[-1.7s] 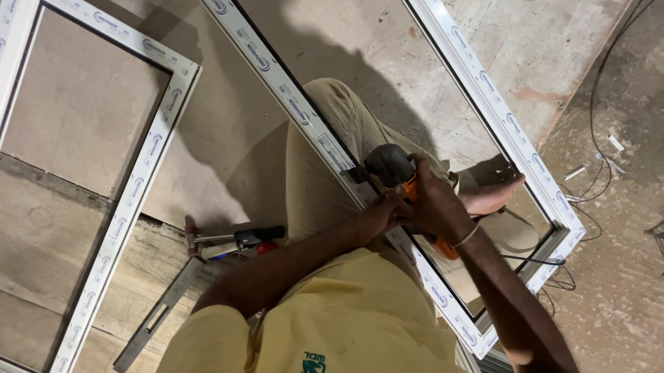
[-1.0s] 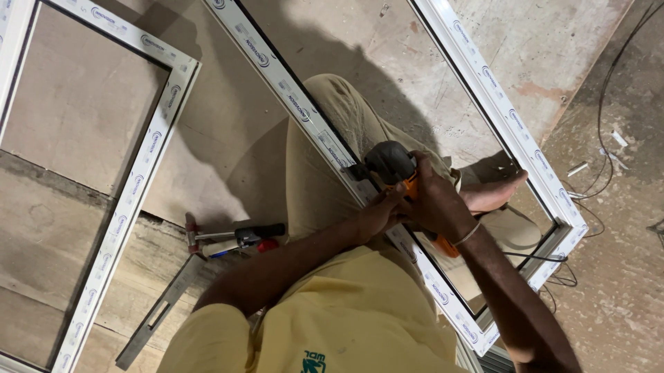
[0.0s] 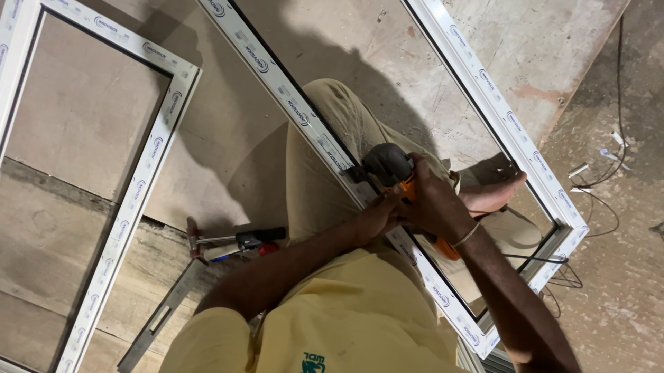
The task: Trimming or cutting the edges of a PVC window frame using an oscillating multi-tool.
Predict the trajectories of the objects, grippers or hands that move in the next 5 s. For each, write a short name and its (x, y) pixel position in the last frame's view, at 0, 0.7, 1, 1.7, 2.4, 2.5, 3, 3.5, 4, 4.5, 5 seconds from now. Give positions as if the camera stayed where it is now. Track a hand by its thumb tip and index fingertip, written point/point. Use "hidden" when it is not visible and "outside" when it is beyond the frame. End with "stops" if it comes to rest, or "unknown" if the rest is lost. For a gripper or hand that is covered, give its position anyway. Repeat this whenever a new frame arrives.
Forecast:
orange and black oscillating multi-tool: (406, 185) (405, 184) (406, 185) (403, 183) (406, 185) (408, 186) (397, 177) (391, 170) (381, 160) stops
left hand: (398, 187)/(413, 205) (396, 184)/(417, 189) (396, 185)/(416, 192) (390, 177)/(420, 188) (394, 182)/(425, 193) (398, 184)/(428, 198) (386, 178)/(415, 190) (378, 171)/(407, 174) (369, 162)/(401, 160) stops
right hand: (396, 207)/(410, 158) (396, 209)/(411, 157) (395, 210)/(411, 156) (390, 198)/(407, 161) (392, 195)/(409, 158) (393, 198)/(411, 158) (385, 192)/(403, 148) (381, 187)/(398, 142) (378, 178)/(391, 129) stops

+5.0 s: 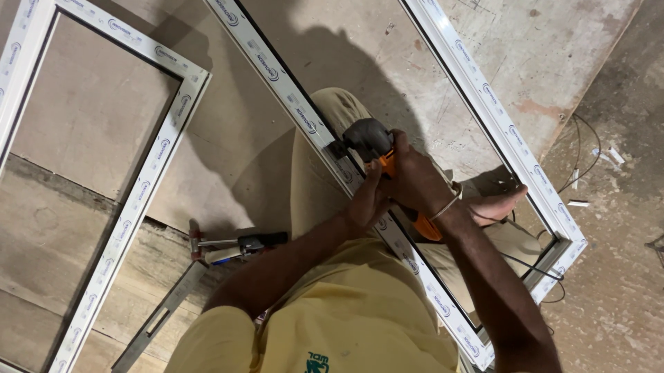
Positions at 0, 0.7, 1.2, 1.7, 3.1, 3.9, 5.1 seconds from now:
orange and black oscillating multi-tool: (385, 162) (384, 162) (386, 162) (386, 162) (394, 176) (400, 188) (401, 187)
left hand: (373, 163)/(406, 166) (371, 164)/(406, 167) (374, 164)/(414, 180) (375, 163)/(407, 166) (393, 180)/(406, 182) (395, 192)/(413, 199) (395, 189)/(415, 196)
right hand: (380, 186)/(393, 133) (378, 184)/(394, 134) (379, 189)/(395, 133) (379, 184)/(395, 136) (384, 190)/(403, 147) (389, 212)/(404, 164) (392, 207)/(407, 163)

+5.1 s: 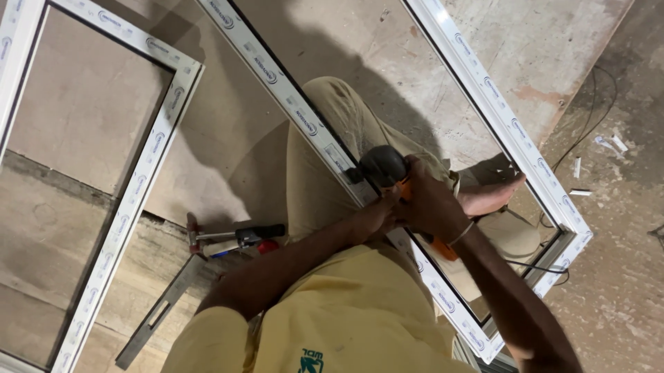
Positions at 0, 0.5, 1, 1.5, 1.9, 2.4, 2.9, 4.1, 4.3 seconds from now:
orange and black oscillating multi-tool: (400, 185) (409, 193) (402, 184) (387, 172) (382, 168) (402, 189) stops
left hand: (395, 187)/(415, 194) (408, 200)/(428, 217) (387, 182)/(421, 203) (368, 175)/(404, 179) (364, 176)/(403, 176) (404, 198)/(423, 204) (405, 205)/(422, 205) (413, 218)/(421, 213) (413, 217)/(424, 210)
right hand: (392, 207)/(406, 161) (397, 209)/(413, 172) (389, 193)/(403, 159) (373, 179)/(391, 142) (365, 177)/(385, 139) (395, 200)/(406, 163) (391, 197)/(407, 160) (395, 200)/(411, 162) (396, 200)/(411, 163)

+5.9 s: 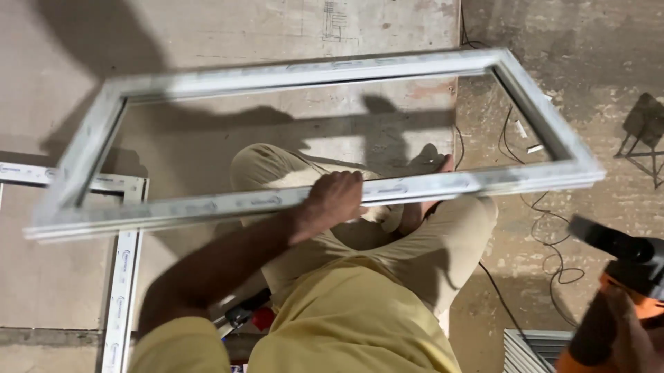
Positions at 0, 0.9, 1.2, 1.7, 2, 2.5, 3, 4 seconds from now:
orange and black oscillating multi-tool: hidden (426, 231) (415, 228) (413, 223) stops
white PVC window frame: (327, 194) (341, 206) stops
left hand: (365, 210)/(345, 191) (349, 219)/(334, 189) stops

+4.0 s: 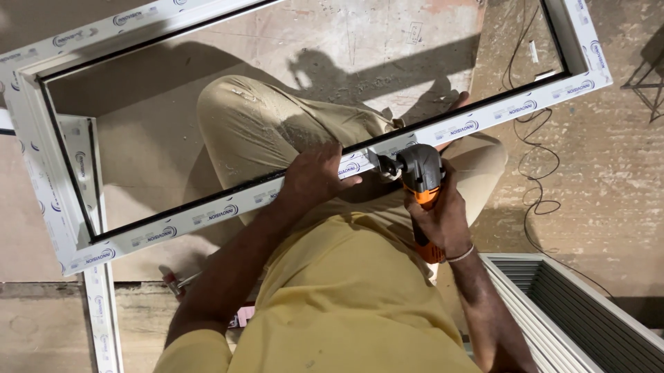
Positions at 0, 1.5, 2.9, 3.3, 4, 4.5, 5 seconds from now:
orange and black oscillating multi-tool: (424, 195) (429, 197) (424, 220) stops
white PVC window frame: (347, 166) (350, 168) (360, 183) stops
left hand: (358, 182)/(337, 153) (347, 188)/(332, 160) (358, 205)/(333, 184) (358, 205)/(333, 183) (357, 206)/(330, 184) (355, 205)/(333, 180) (356, 205)/(334, 177)
right hand: (408, 199)/(442, 158) (414, 200)/(447, 161) (403, 221)/(437, 186) stops

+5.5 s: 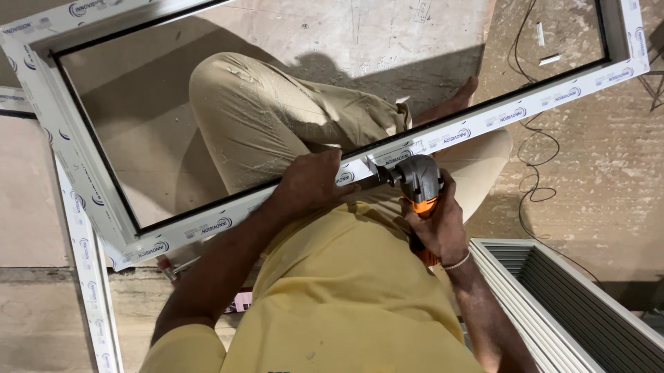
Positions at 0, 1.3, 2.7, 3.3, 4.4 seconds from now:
orange and black oscillating multi-tool: (422, 204) (487, 204) (551, 241) (627, 209) (446, 133)
white PVC window frame: (359, 168) (370, 159) (412, 139) (348, 159) (297, 165)
left hand: (357, 190)/(334, 157) (367, 181)/(345, 156) (377, 174)/(383, 131) (329, 188)/(326, 134) (338, 192)/(318, 139)
right hand: (402, 207)/(440, 168) (481, 201)/(506, 179) (553, 236)/(581, 217) (611, 219)/outside (460, 181)/(403, 84)

